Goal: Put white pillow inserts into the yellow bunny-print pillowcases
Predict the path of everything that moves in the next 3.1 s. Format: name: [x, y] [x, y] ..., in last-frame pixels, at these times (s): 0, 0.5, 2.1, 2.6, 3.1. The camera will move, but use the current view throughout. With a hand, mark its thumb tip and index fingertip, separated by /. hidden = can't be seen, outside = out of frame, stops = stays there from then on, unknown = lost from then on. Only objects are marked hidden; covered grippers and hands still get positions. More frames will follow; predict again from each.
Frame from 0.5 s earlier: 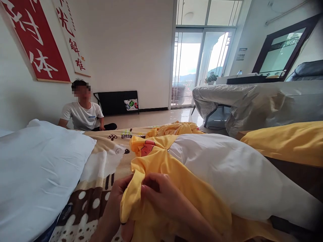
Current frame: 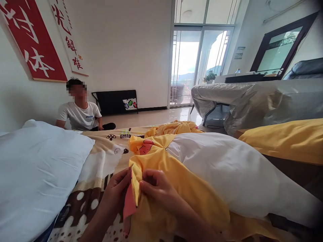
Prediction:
yellow bunny-print pillowcase: [169, 185] [166, 182] [133, 187] [152, 188] [151, 188]
right hand: [134, 185]/[143, 187] [141, 176]/[143, 181] [159, 188]/[153, 173] [192, 183]/[205, 186] [170, 159]/[180, 164]

